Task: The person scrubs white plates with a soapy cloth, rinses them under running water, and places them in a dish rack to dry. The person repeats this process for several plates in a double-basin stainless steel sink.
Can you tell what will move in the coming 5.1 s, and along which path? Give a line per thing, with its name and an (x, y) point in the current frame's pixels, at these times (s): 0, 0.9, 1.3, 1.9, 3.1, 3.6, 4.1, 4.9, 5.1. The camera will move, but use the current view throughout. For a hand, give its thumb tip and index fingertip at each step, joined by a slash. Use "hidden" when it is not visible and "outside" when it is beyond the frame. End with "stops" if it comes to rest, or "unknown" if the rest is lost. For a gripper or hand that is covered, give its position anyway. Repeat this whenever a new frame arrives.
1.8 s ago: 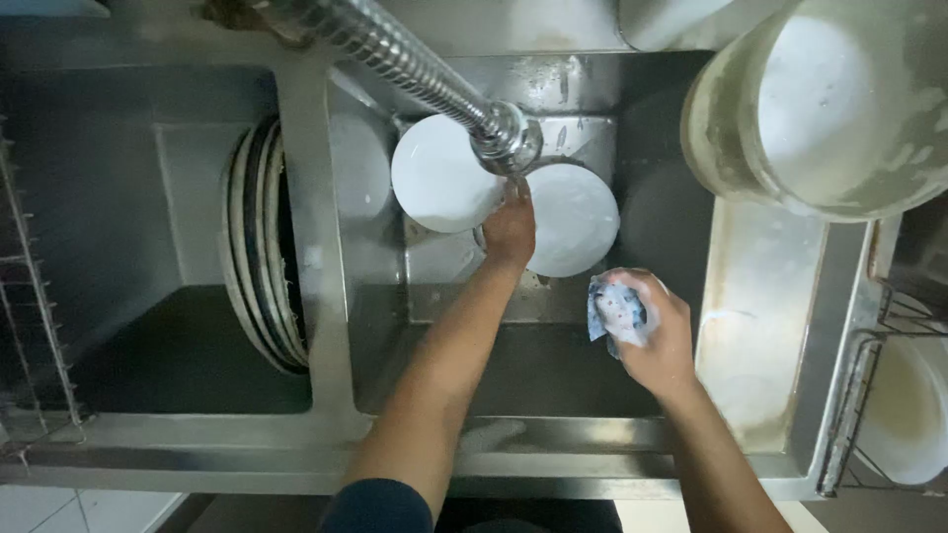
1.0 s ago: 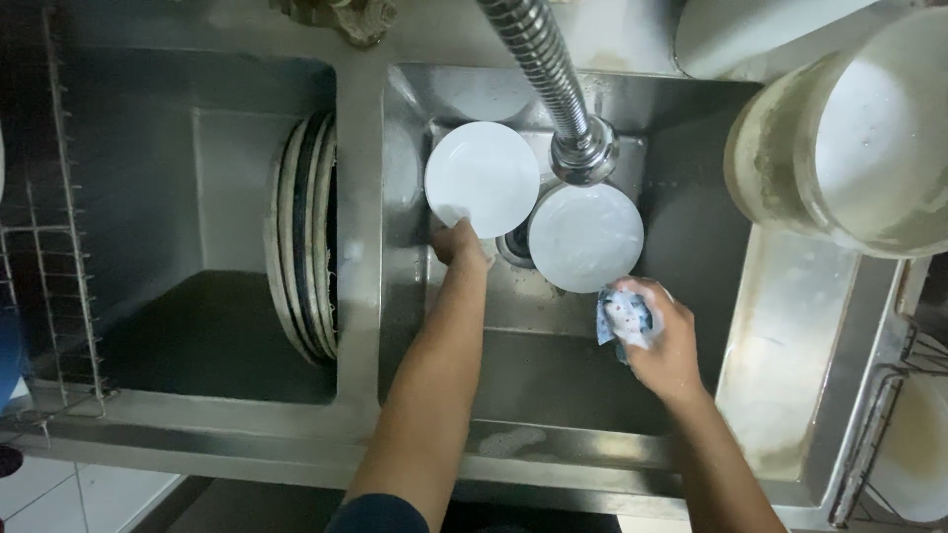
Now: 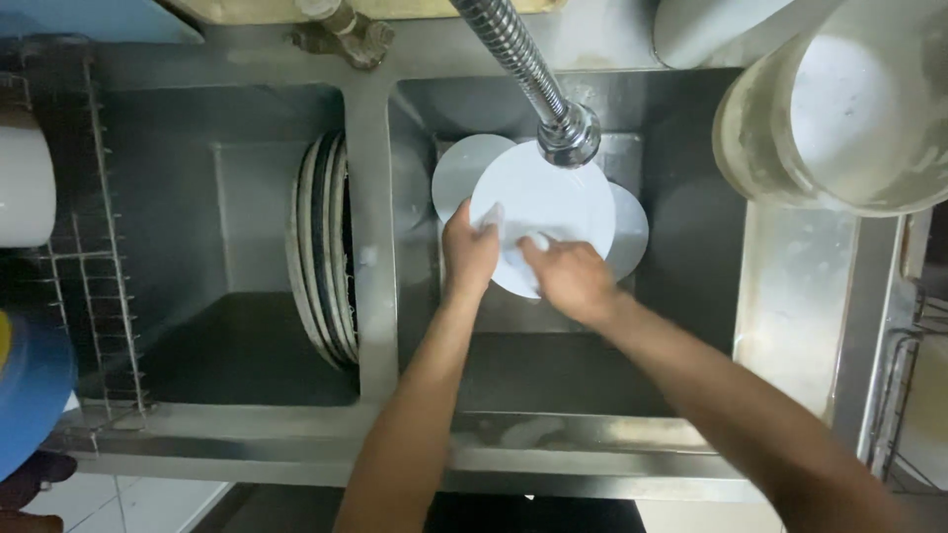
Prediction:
soapy blue cloth: (530, 252) (617, 237) (539, 230) (630, 248) (617, 220) (541, 243) (644, 220) (603, 339) (622, 323)
white plate: (542, 218) (541, 229) (557, 252) (551, 247) (573, 257) (573, 264) (574, 258) (554, 287) (552, 276)
left hand: (495, 227)/(488, 201) (537, 252)/(502, 238) (506, 283)/(512, 246) (509, 271)/(504, 242) (555, 275)/(536, 236) (553, 287)/(543, 251) (548, 278)/(540, 252) (484, 251)/(494, 253) (491, 266)/(494, 239)
right hand: (542, 269)/(524, 243) (584, 224)/(606, 212) (535, 284)/(513, 216) (575, 239)/(597, 202) (610, 239)/(619, 204) (546, 260)/(531, 238) (629, 216)/(646, 192) (580, 355)/(582, 351) (602, 348)/(580, 306)

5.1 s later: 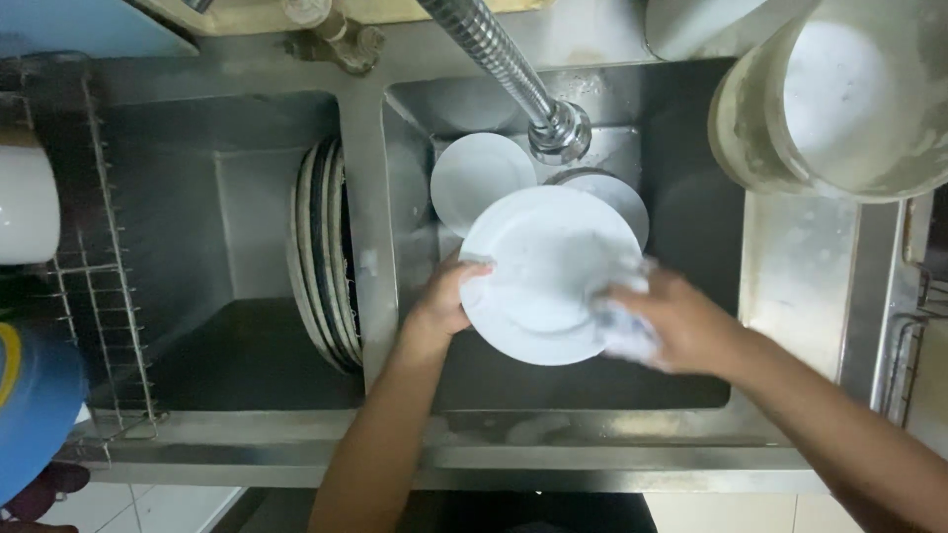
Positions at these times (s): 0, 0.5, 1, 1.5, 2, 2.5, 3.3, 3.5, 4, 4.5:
soapy blue cloth: (627, 318) (593, 213) (650, 262) (710, 327) (701, 349) (689, 350) (657, 344) (655, 343) (844, 286) (863, 91)
white plate: (551, 274) (566, 264) (583, 261) (611, 242) (618, 243) (638, 256) stops
white plate: (480, 181) (480, 181) (480, 181) (480, 181) (480, 181) (480, 181) (492, 212) (495, 209) (529, 221) (592, 266)
left hand: (493, 268)/(495, 241) (513, 249)/(505, 228) (547, 241)/(539, 219) (566, 222)/(557, 212) (561, 234)/(544, 232) (515, 241)/(509, 252) (479, 249)/(464, 256) (484, 240)/(469, 243) (503, 237)/(476, 227) (524, 262)/(502, 250)
right hand: (608, 345)/(583, 304) (597, 230)/(586, 208) (646, 280)/(652, 228) (689, 334)/(712, 276) (697, 373)/(675, 317) (680, 359)/(658, 323) (631, 342)/(633, 317) (636, 315)/(628, 297) (788, 273)/(857, 229) (872, 108)/(874, 66)

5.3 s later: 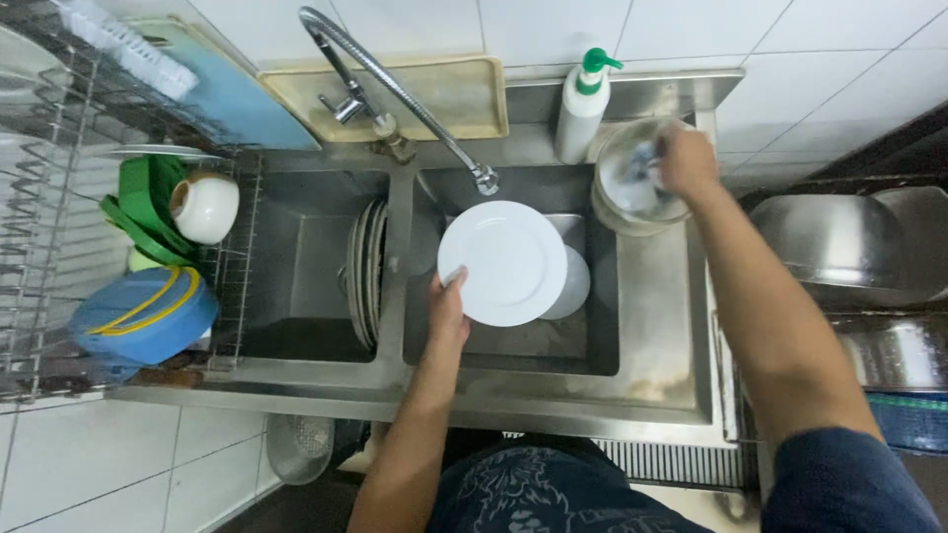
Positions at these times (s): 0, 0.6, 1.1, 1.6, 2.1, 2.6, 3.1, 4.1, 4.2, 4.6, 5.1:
soapy blue cloth: (643, 163) (487, 291) (500, 291) (547, 280) (515, 242) (560, 283) (520, 311) (509, 248) (532, 260) (542, 275) (541, 277)
white plate: (502, 264) (473, 283) (454, 292) (458, 267) (476, 284) (470, 273) (479, 288) (466, 287) (458, 274) (453, 266) (470, 272)
left hand: (465, 268)/(451, 266) (464, 272)/(455, 263) (456, 279)/(454, 270) (476, 292)/(464, 268) (482, 303)/(480, 284) (475, 294)/(472, 273) (465, 258)/(484, 267) (481, 310)/(481, 286) (477, 298)/(472, 276) (469, 287)/(468, 262) (493, 306)/(487, 290)
right hand: (662, 155)/(660, 146) (495, 321)/(480, 282) (499, 316)/(494, 285) (527, 280)/(547, 267) (504, 260)/(515, 226) (527, 270)/(544, 261) (509, 312)/(517, 297) (502, 267)/(513, 252) (517, 263)/(531, 241) (509, 271)/(540, 257) (529, 263)/(555, 247)

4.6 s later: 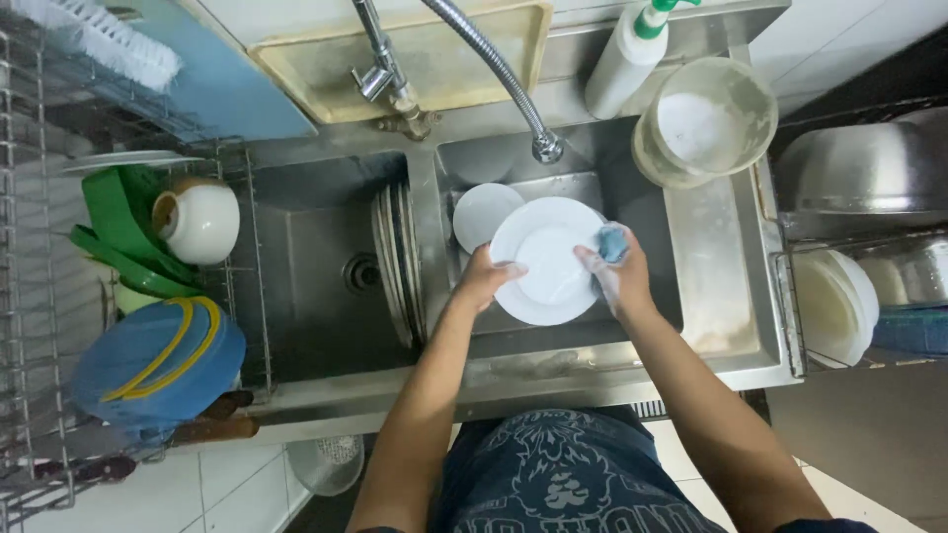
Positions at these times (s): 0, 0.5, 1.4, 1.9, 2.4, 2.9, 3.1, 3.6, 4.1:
soapy blue cloth: (609, 249) (614, 252) (590, 232) (597, 234) (548, 258) (621, 227) (614, 241) (608, 306) (553, 255)
white plate: (550, 261) (562, 262) (546, 271) (563, 264) (558, 272) (561, 260) (559, 271) (567, 281) (561, 260)
left hand: (531, 274)/(522, 246) (555, 289)/(543, 272) (531, 268)/(526, 253) (563, 288)/(552, 276) (549, 291)/(539, 272) (549, 285)/(541, 273) (550, 279)/(536, 264) (525, 268)/(538, 263) (525, 253)/(523, 243)
right hand: (573, 250)/(600, 229) (603, 239)/(623, 217) (552, 244)/(570, 217) (587, 213)/(605, 183) (552, 294)/(528, 253) (615, 205)/(603, 197) (577, 252)/(591, 223) (585, 319)/(587, 310) (563, 266)/(565, 257)

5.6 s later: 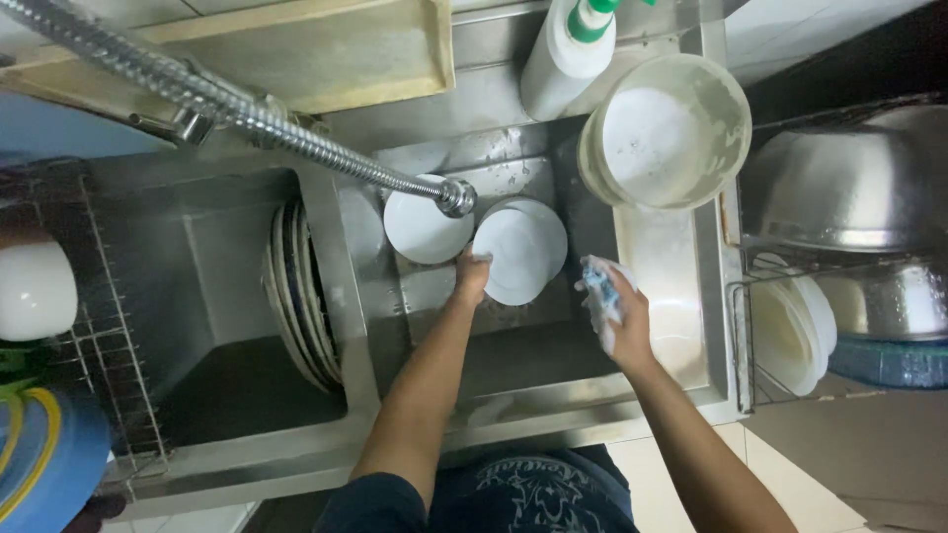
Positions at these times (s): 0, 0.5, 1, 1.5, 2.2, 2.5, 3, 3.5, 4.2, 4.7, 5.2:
soapy blue cloth: (600, 296) (580, 286) (560, 281) (570, 284) (563, 291) (508, 256) (527, 248) (467, 307) (555, 280) (542, 246) (533, 244)
white plate: (511, 256) (508, 239) (509, 240) (533, 257) stops
white plate: (425, 222) (425, 222) (425, 222) (425, 224) (436, 231) (472, 280) (475, 332) (467, 321) (482, 320) (481, 335) (487, 321)
left hand: (495, 254)/(482, 242) (487, 244)/(470, 251) (491, 252)/(481, 265) (427, 253)/(433, 269) (433, 246)/(423, 244) (451, 282)/(402, 242) (451, 297)/(449, 297) (436, 295)/(434, 278) (476, 329)/(461, 296) (477, 334)/(467, 303) (476, 318)/(460, 276)
right hand: (586, 303)/(594, 260) (574, 308)/(567, 255) (553, 304)/(549, 253) (558, 279)/(558, 257) (542, 268)/(542, 258) (496, 270)/(496, 240) (519, 286)/(523, 237) (476, 347)/(456, 317) (528, 275)/(553, 253) (522, 277)/(526, 221) (520, 282)/(514, 239)

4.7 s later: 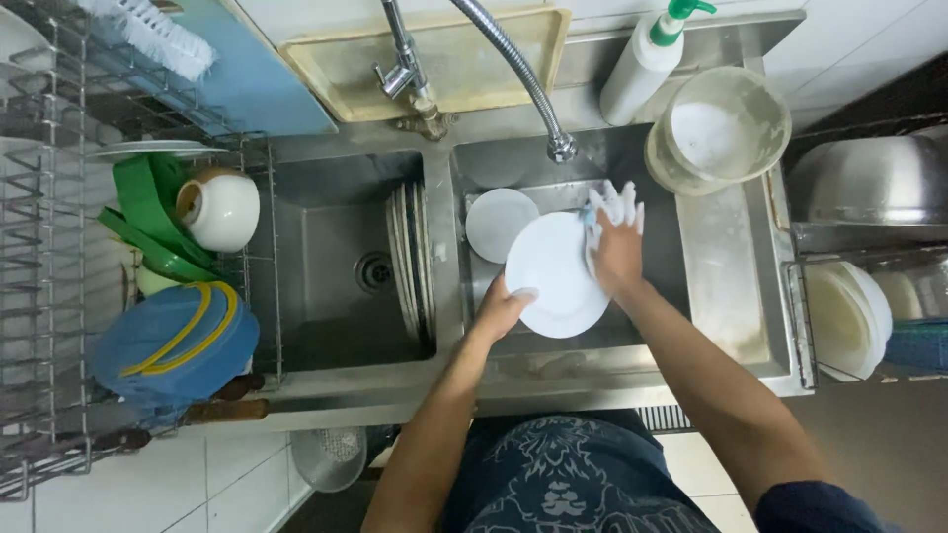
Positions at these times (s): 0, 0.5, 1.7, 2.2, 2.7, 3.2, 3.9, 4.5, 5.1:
soapy blue cloth: (603, 219) (593, 224) (625, 249) (594, 284) (611, 240) (549, 252) (613, 217) (601, 251) (630, 271)
white plate: (557, 274) (562, 262) (556, 260) (550, 273) (559, 258) (580, 272) (570, 264) (561, 251) (566, 254)
left hand: (543, 294)/(533, 272) (543, 279)/(529, 248) (532, 276)/(520, 245) (522, 245)/(544, 248) (536, 271)/(529, 246) (560, 290)/(555, 265) (557, 282)/(556, 259) (546, 272)/(534, 249) (514, 232)/(504, 224)
right hand: (585, 245)/(591, 198) (580, 257)/(577, 220) (575, 252)/(589, 228) (590, 302)/(579, 289) (591, 269)/(594, 221) (551, 286)/(571, 261) (601, 254)/(611, 210) (586, 264)/(602, 266) (586, 281)/(608, 250)

